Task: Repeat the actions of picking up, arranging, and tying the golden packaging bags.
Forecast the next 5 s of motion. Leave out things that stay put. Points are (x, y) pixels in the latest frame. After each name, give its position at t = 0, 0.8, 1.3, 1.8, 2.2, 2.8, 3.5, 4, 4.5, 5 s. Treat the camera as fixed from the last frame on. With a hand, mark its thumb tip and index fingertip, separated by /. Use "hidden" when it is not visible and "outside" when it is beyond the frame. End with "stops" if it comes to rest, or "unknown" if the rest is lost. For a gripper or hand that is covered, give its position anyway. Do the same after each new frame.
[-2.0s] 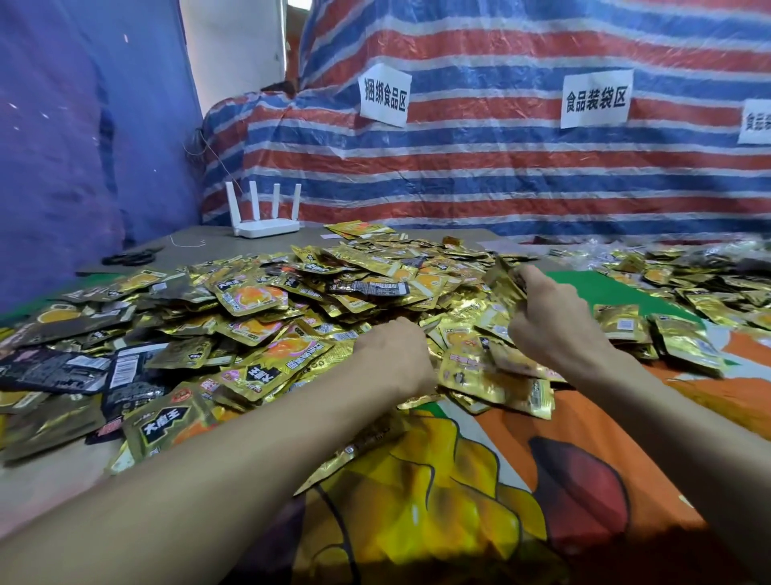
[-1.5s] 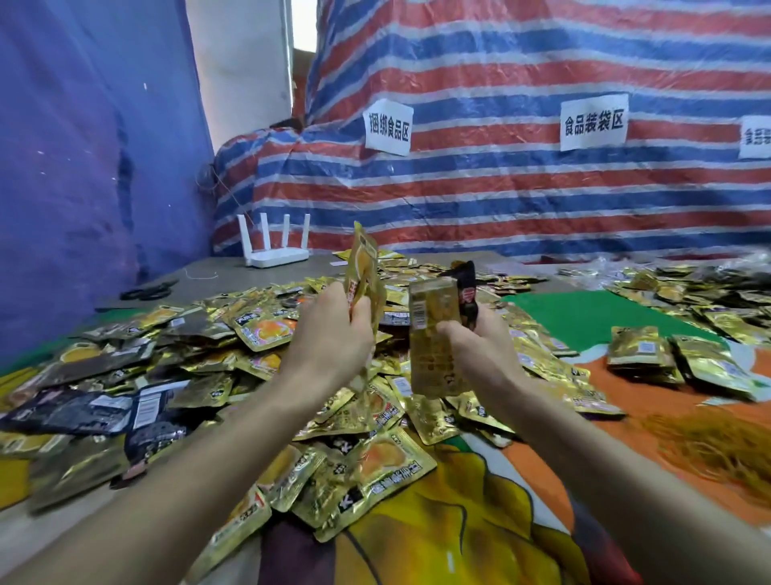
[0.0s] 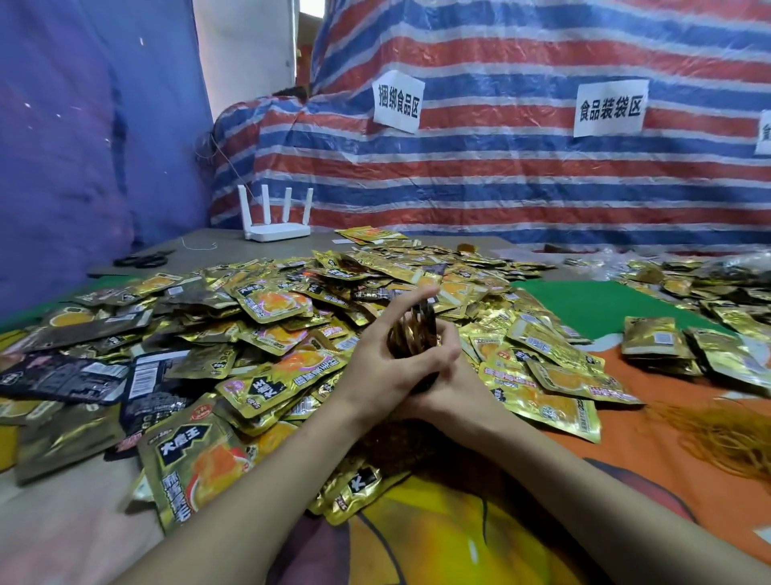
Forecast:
bundle of gold and black snack packets: (416, 341) (461, 357) (495, 388) (510, 392) (473, 377) (336, 367) (327, 373) (317, 359) (290, 321) (313, 321)
yellow rubber band: hidden hidden hidden hidden (590, 350) (374, 335) (390, 337) (409, 326) (355, 326) (359, 333)
left hand: (454, 352)/(446, 288) (480, 371)/(450, 298) (478, 366)/(486, 318) (526, 389)/(491, 326) (471, 367)/(472, 321) (367, 347)/(372, 335) (364, 361)/(380, 349) (360, 336)/(365, 312) (351, 298)/(338, 280) (361, 290)/(353, 289)
right hand: (389, 408)/(411, 333) (411, 420)/(407, 370) (647, 386)/(624, 381) (664, 405)/(670, 418) (578, 330)/(592, 356) (376, 326)/(384, 328) (425, 313)/(421, 318) (408, 322)/(393, 274) (331, 377)/(345, 309) (342, 374)/(351, 309)

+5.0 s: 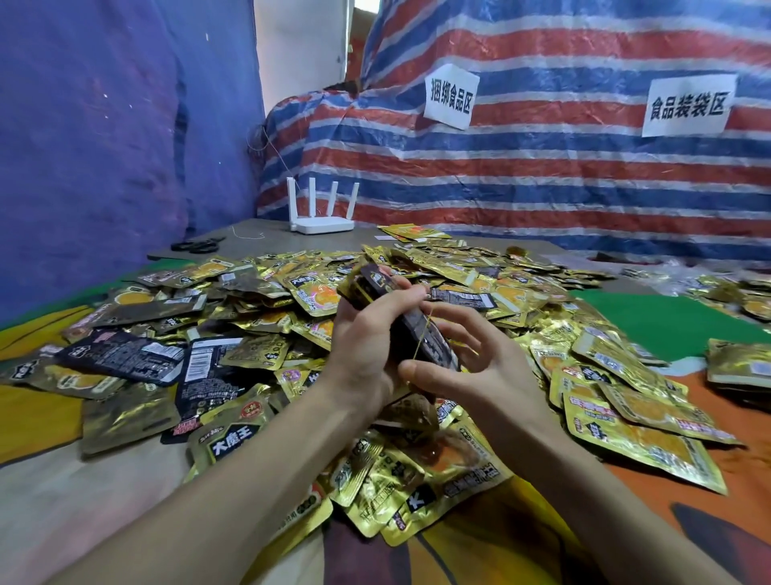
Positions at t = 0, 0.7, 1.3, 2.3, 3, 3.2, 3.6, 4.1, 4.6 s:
bundle of gold and black snack packets: (401, 323) (406, 324) (423, 328) outside outside stops
bundle of gold snack packets: hidden hidden hidden hidden hidden hidden (601, 391) (626, 391) (399, 320)
left hand: (425, 290)/(417, 288) (404, 276)/(421, 295) (420, 289)/(431, 305) (650, 377)/(635, 354) (539, 487)/(503, 387) (484, 479)/(445, 427) (404, 392)/(408, 377) (423, 315)/(430, 320) (365, 270)/(346, 270)
right hand: (406, 380)/(416, 310) (378, 371)/(413, 306) (404, 364)/(420, 312) outside (661, 412)/(646, 342) (603, 478)/(571, 377) (613, 411)/(618, 400) (626, 422)/(621, 393) (560, 295)/(562, 296)

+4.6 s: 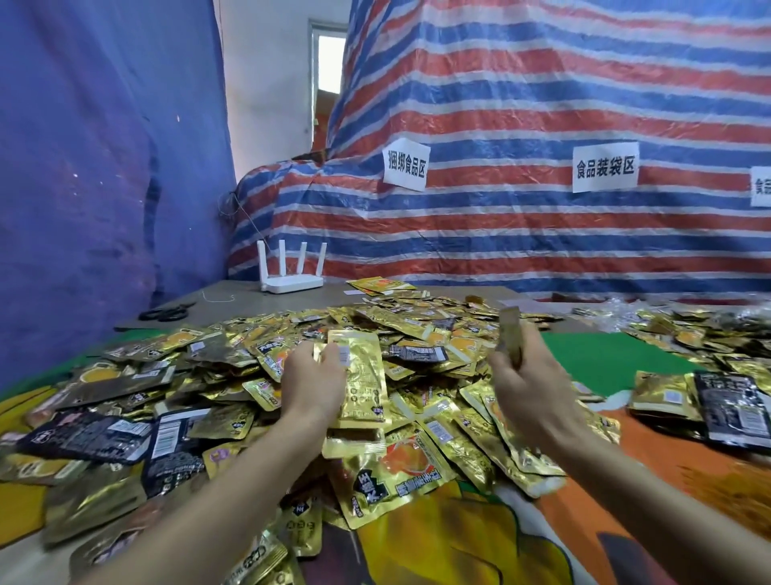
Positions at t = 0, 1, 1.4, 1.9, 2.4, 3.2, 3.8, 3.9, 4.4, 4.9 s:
bundle of gold snack packets: (358, 380) (398, 399) (415, 405) (407, 423) (404, 423) (401, 432) (388, 432) (392, 432) (383, 430) (382, 433)
yellow rubber band: hidden hidden hidden hidden hidden hidden (531, 426) (511, 422) (411, 389) (430, 369)
left hand: (325, 336)/(309, 335) (425, 412)/(419, 334) (432, 441)/(437, 343) (444, 430)/(418, 367) (403, 414)/(400, 349) (415, 406)/(408, 351) (412, 405)/(408, 350) (418, 411)/(416, 355) (417, 410)/(421, 392) (417, 419)/(424, 394)
right hand: (492, 349)/(492, 350) (420, 332)/(376, 355) (426, 342)/(379, 359) (407, 414)/(381, 394) (603, 419)/(586, 413) (679, 400)/(680, 421) (530, 416)/(532, 426) (507, 411)/(512, 420) (410, 378)/(409, 383) (444, 365)/(426, 337)

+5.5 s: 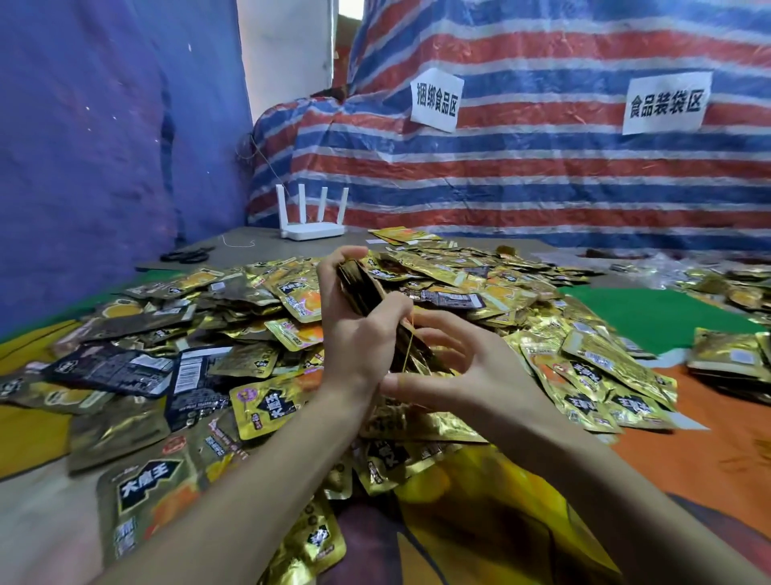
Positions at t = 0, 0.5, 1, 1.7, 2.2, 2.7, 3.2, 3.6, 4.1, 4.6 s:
bundle of gold snack packets: (385, 320) (385, 318) (394, 324) (559, 328) (755, 359) (739, 357) outside stops
yellow rubber band: (410, 344) (381, 336) (377, 321) hidden hidden hidden hidden hidden hidden hidden
left hand: (403, 301)/(375, 256) (381, 271)/(380, 284) (384, 281)/(386, 289) (537, 302)/(488, 253) (548, 358)/(536, 329) (512, 338)/(514, 329) (476, 424)/(469, 376) (468, 432)/(458, 384) (460, 450)/(442, 397) (496, 436)/(414, 380)
right hand: (382, 388)/(393, 310) (353, 381)/(384, 305) (381, 379)/(393, 315) (524, 341)/(546, 313) outside outside/(756, 362) (548, 383)/(542, 342) (497, 412)/(498, 409) (528, 500)/(534, 494) (492, 398)/(551, 392)

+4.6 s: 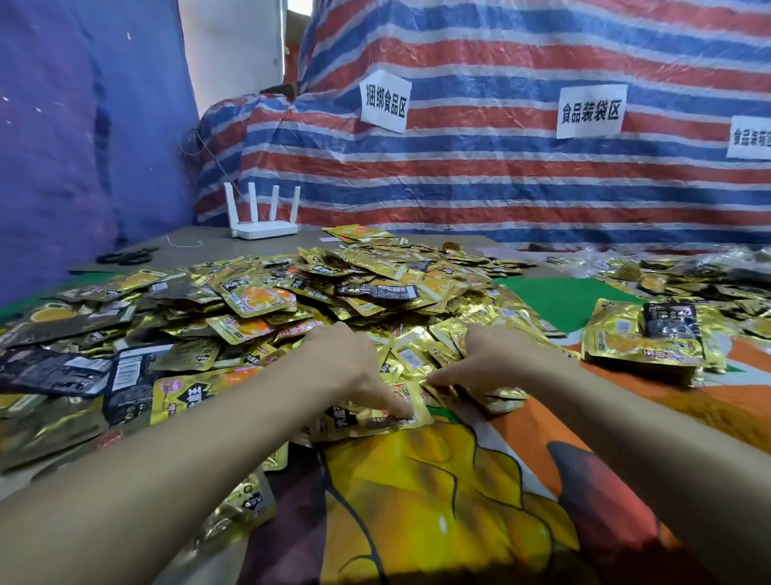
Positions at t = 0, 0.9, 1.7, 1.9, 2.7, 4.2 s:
bundle of gold snack packets: hidden (463, 335) (447, 263) (411, 283) (378, 309) (368, 314)
left hand: (420, 409)/(353, 366) (369, 358)/(374, 337) (366, 274)/(354, 283) (385, 250)/(375, 281) (426, 328)/(384, 279) (389, 310)/(368, 233)
right hand: (421, 377)/(472, 369) (454, 356)/(467, 353) (450, 256)/(440, 279) (420, 276)/(405, 288) (361, 316)/(368, 282) (348, 367)/(357, 282)

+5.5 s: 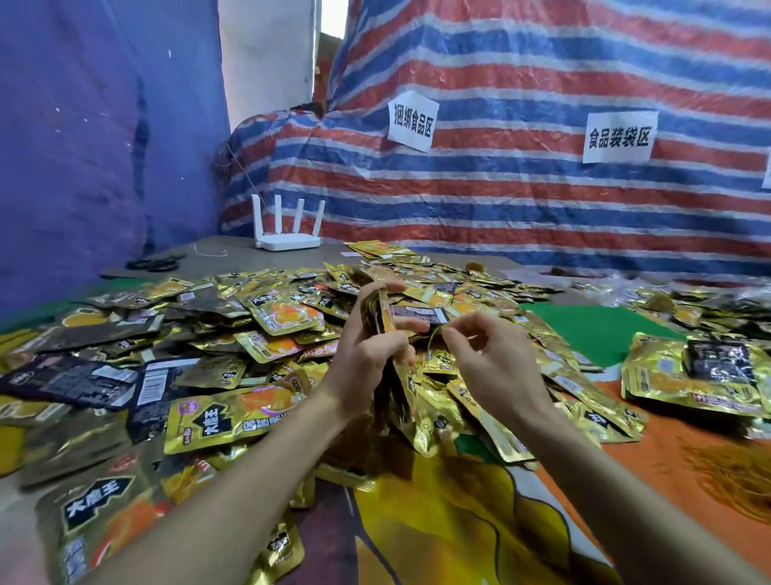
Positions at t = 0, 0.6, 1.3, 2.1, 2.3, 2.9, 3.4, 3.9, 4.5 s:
bundle of gold snack packets: (388, 356) (390, 369) (392, 368) (368, 327) (371, 325) (384, 335) (398, 340) (409, 368) (575, 322)
yellow rubber band: (435, 340) (420, 339) (459, 338) (410, 367) (397, 369) (385, 358) (389, 347) hidden hidden
left hand: (402, 352)/(409, 292) (406, 350)/(421, 306) (405, 353)/(432, 310) (381, 315)/(366, 258) (375, 313)/(354, 255) (380, 306)/(373, 284) (393, 319)/(403, 308) (416, 313)/(411, 296) (568, 321)/(527, 292)
right hand: (445, 324)/(442, 330) (427, 336)/(419, 344) (493, 329)/(472, 325) (394, 395)/(387, 333) (376, 400)/(378, 326) (363, 389)/(388, 325) (388, 378)/(408, 336) (392, 381)/(407, 332) (557, 322)/(590, 311)

